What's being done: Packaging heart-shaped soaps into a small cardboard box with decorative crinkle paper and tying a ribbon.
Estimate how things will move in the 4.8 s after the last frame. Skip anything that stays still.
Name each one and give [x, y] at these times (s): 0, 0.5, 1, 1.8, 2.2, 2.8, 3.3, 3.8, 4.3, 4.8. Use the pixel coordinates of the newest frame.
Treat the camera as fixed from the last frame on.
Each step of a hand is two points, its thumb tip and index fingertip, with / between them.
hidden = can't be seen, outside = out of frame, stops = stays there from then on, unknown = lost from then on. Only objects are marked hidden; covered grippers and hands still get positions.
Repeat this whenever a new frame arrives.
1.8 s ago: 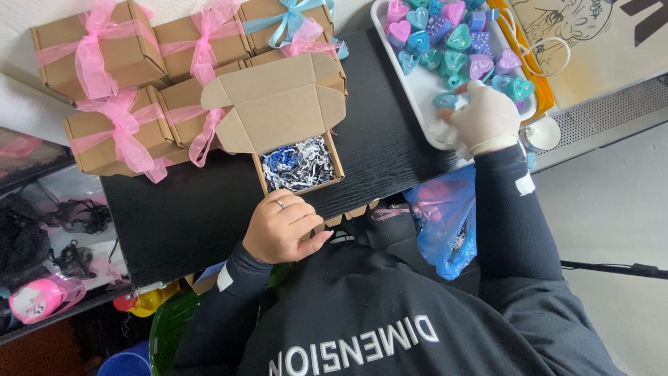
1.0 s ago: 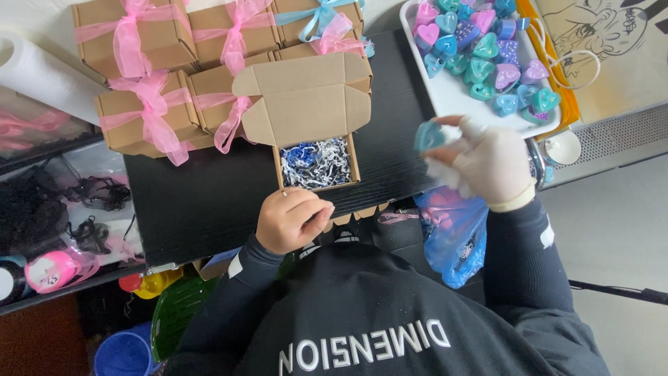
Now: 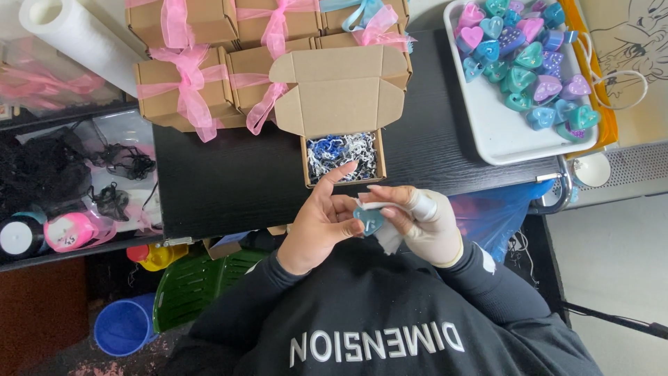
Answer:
blue heart-shaped soap: [368, 218] [375, 222] [355, 207] [384, 220] [389, 219] [370, 217] [286, 176] stops
purple heart-shaped soap: [546, 88] [546, 88] [546, 88] [546, 88] [546, 88] [546, 88] [546, 88] [551, 87] [422, 159] [392, 189]
white tissue: [388, 232] [392, 236] [376, 232] [389, 247] [400, 251] [402, 252] hidden hidden hidden hidden
left hand: [361, 227]/[355, 169] [372, 239]/[372, 178] [365, 234]/[356, 192] [385, 230]/[391, 205] [393, 240]/[395, 204] [384, 240]/[375, 199] [303, 192]/[286, 162] [295, 187]/[280, 158] [289, 186]/[286, 170] [344, 222]/[345, 194]
right hand: [383, 213]/[376, 188] [391, 238]/[387, 208] [387, 223]/[380, 216] [408, 211]/[364, 185] [408, 218]/[376, 196] [384, 209]/[363, 210] [540, 107]/[569, 100] [530, 94]/[566, 87] [423, 175]/[427, 138] [354, 227]/[341, 203]

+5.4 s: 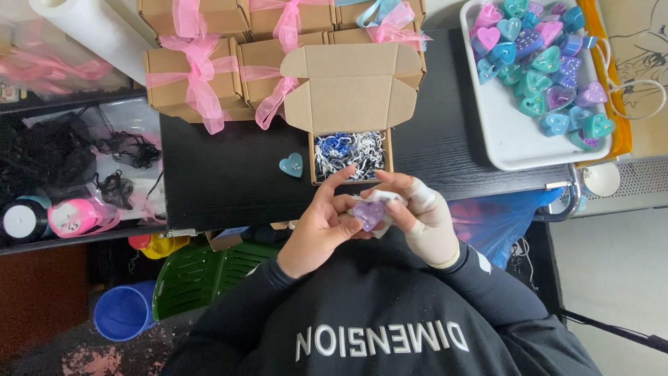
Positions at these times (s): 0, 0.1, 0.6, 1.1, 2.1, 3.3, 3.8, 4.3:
purple heart-shaped soap: [367, 214] [366, 216] [372, 220] [349, 202] [381, 222] [305, 201] [308, 192] [314, 193]
white tissue: hidden hidden [374, 196] [389, 239] [404, 258] [451, 134] [468, 119] [477, 134]
left hand: [359, 222]/[356, 172] [358, 223]/[350, 169] [378, 232]/[373, 186] [356, 216]/[347, 177] [390, 247]/[388, 198] [316, 216]/[301, 192] [316, 209]/[304, 185] [218, 194]/[207, 184]
right hand: [386, 204]/[383, 173] [391, 216]/[380, 179] [387, 215]/[392, 194] [389, 235]/[386, 216] [391, 205]/[374, 204] [438, 163]/[436, 146] [468, 150]/[449, 129] [426, 163]/[407, 152]

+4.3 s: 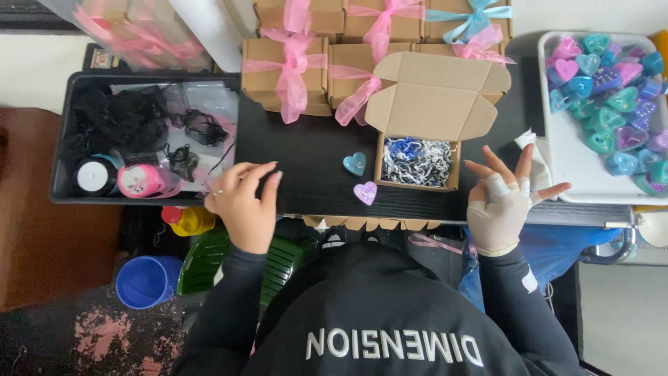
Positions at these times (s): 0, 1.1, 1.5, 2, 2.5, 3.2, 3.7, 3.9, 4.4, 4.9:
black organza drawstring pouch: hidden [198, 130] [191, 120] [352, 189] [413, 193] [437, 244] [432, 279] [427, 261] [387, 234] [324, 214]
left hand: [279, 176]/[272, 165] [204, 136]/[193, 141] [194, 120]/[187, 126] [324, 193]/[327, 193] [354, 197]/[346, 209] [422, 252]/[419, 225] [420, 257]/[410, 243] [421, 244]/[410, 228] [406, 263]/[405, 206] [330, 222]/[329, 197]
right hand: [482, 184]/[466, 169] [485, 175]/[477, 166] [490, 177]/[479, 170] [410, 218]/[426, 200] [432, 207]/[441, 206] [435, 233]/[441, 223] [467, 270]/[470, 261] [435, 262]/[436, 254] [402, 263]/[401, 248] [370, 213]/[357, 186]

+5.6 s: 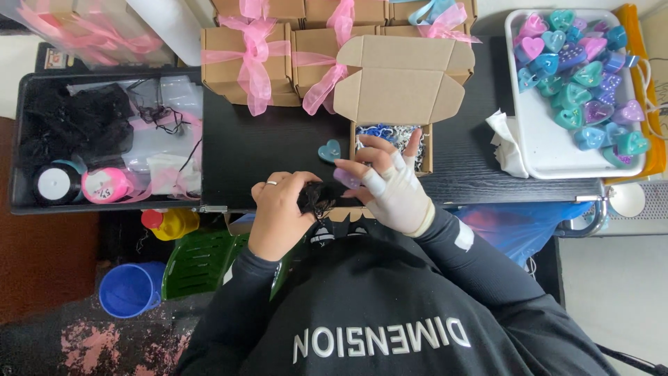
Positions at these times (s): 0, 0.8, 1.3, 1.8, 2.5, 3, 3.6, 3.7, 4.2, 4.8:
purple heart-shaped soap: [348, 178] [408, 197] [390, 195] [372, 185] [379, 196] [385, 196] [384, 196] [385, 197] [405, 204] [390, 198]
black organza drawstring pouch: [315, 197] [378, 198] [379, 196] [372, 186] [380, 191] [386, 191] [383, 192] [384, 192] [409, 199] [391, 196]
open cardboard box with crinkle paper: [392, 126] [392, 126] [392, 126] [397, 116] [394, 121] [394, 121] [380, 118] stops
left hand: [318, 209]/[317, 183] [372, 209]/[381, 186] [377, 209]/[379, 183] [380, 195]/[370, 168] [370, 174]/[370, 172] [346, 165]/[337, 164] [354, 170]/[344, 166] [355, 171]/[346, 166] [375, 201]/[361, 195] [387, 212]/[364, 161]
right hand: [346, 195]/[341, 165] [405, 216]/[408, 179] [382, 219]/[388, 180] [378, 198]/[378, 166] [397, 184]/[385, 166] [438, 186]/[436, 168] [382, 187]/[417, 169] [386, 184]/[415, 172] [409, 197]/[431, 196] [398, 216]/[397, 180]

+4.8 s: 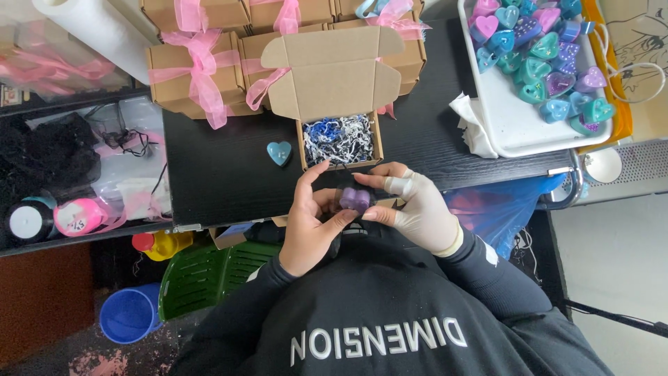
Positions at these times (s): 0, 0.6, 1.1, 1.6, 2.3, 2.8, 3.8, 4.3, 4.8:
purple heart-shaped soap: [355, 198] [358, 156] [339, 149] [336, 155] [344, 152] [342, 145] stops
black organza drawstring pouch: [355, 196] [358, 156] [339, 149] [338, 153] [349, 152] [347, 144] stops
black organza drawstring pouch: hidden hidden hidden hidden hidden [284, 220] [336, 241] [356, 247] [333, 230]
open cardboard box with crinkle paper: [336, 119] [339, 123] [353, 131] [359, 128] stops
left hand: [354, 213]/[327, 164] [328, 177]/[316, 160] [325, 184]/[329, 172] [337, 173]/[329, 140] [347, 167]/[340, 139] [223, 200]/[275, 166] [307, 204]/[328, 193] [348, 236]/[336, 228] [318, 222]/[323, 164]
right hand: [364, 215]/[359, 179] [363, 162]/[372, 143] [344, 150]/[356, 133] [341, 150]/[355, 138] [367, 163]/[368, 150] [358, 203]/[362, 179] [355, 227]/[360, 214] [367, 249]/[381, 236] [359, 249]/[371, 238]

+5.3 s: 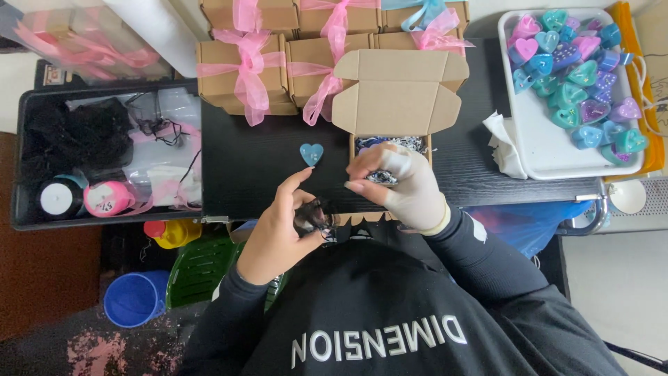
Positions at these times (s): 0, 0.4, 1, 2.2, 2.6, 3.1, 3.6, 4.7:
blue heart-shaped soap: [311, 154] [338, 169] [382, 195] hidden [367, 199] hidden hidden [356, 203]
black organza drawstring pouch: [312, 218] [285, 208] [342, 208] [372, 199] [368, 199] [359, 197] stops
left hand: [324, 235]/[307, 171] [295, 221]/[276, 170] [342, 226]/[340, 170] [379, 212]/[385, 165] [386, 215]/[373, 180] [372, 196]/[357, 160] [371, 191]/[357, 153] [346, 174]/[331, 162]
right hand: [352, 193]/[356, 180] [317, 162]/[297, 143] [379, 213]/[382, 181] [378, 214]/[378, 180] [388, 213]/[377, 196] [382, 223]/[367, 214] [381, 223]/[364, 215] [370, 205]/[379, 183]

